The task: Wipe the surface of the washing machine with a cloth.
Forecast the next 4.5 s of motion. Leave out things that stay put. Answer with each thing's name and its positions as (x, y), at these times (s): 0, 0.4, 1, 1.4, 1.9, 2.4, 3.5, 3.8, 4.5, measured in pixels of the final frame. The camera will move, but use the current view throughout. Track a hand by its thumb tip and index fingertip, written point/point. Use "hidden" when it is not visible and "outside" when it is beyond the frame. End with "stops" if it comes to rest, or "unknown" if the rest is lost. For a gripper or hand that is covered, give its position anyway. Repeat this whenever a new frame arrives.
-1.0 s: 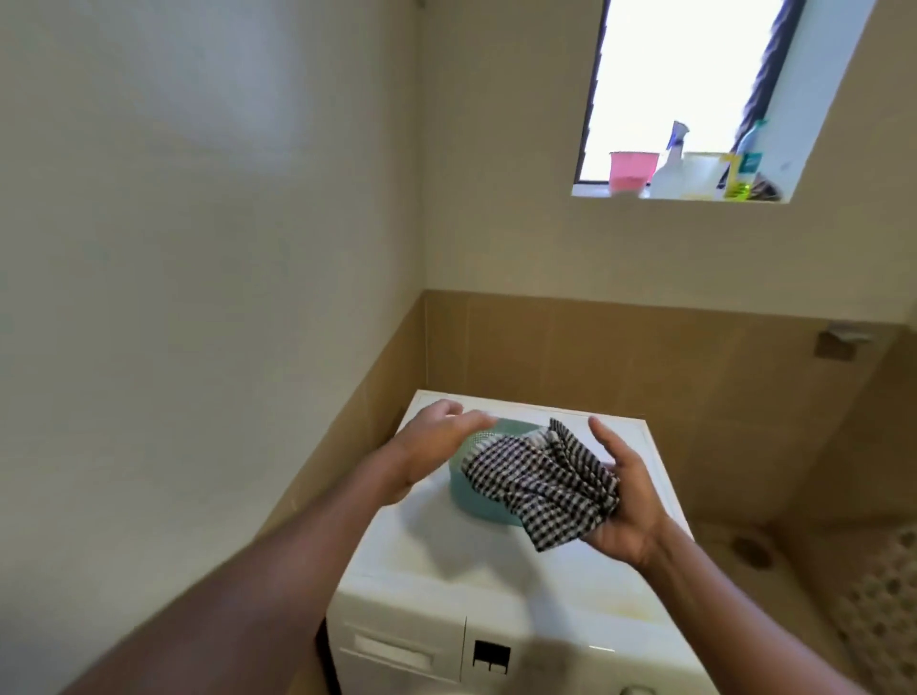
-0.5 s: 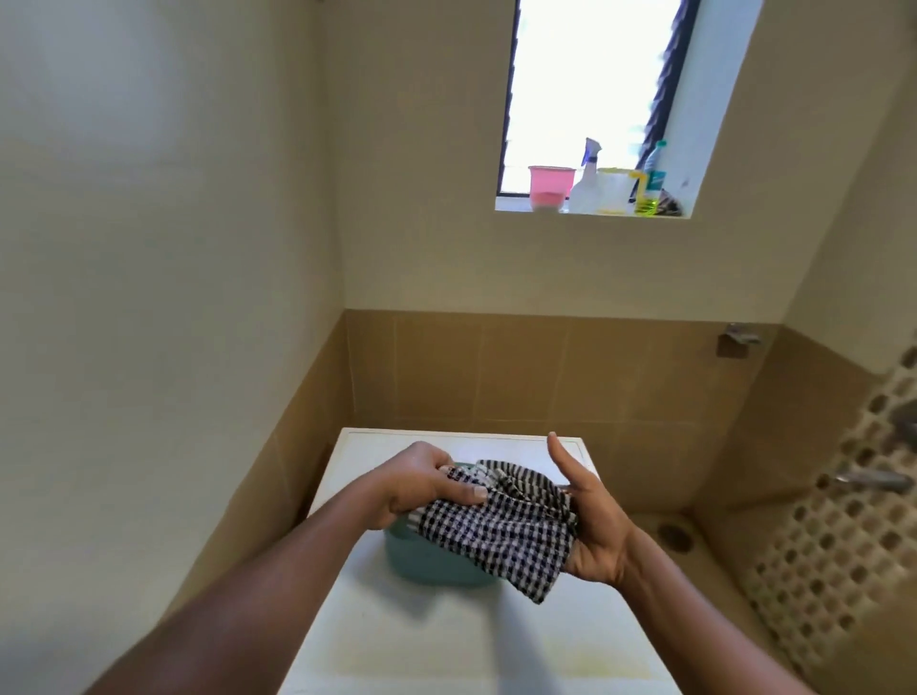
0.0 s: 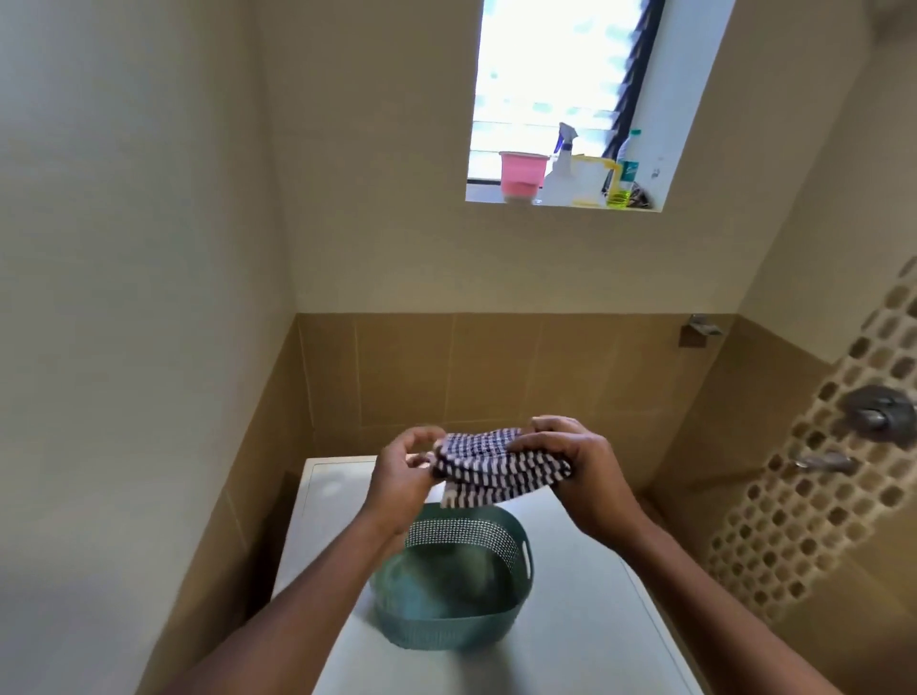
black and white checkered cloth: (494, 466) (475, 502) (455, 562) (451, 578) (453, 578) (550, 618) hidden hidden hidden
teal plastic basket: (453, 576) (453, 576) (453, 576) (453, 576) (451, 571) (548, 612) hidden hidden outside
left hand: (449, 473)/(448, 441) (431, 448)/(469, 474) (423, 553)/(415, 523) (404, 557)/(415, 548) (384, 529)/(366, 530) (473, 554)/(469, 571) outside unknown
right hand: (528, 469)/(508, 450) (522, 499)/(560, 457) (486, 554)/(478, 527) (484, 562)/(475, 557) (523, 538)/(540, 557) (643, 626)/(648, 656) unknown

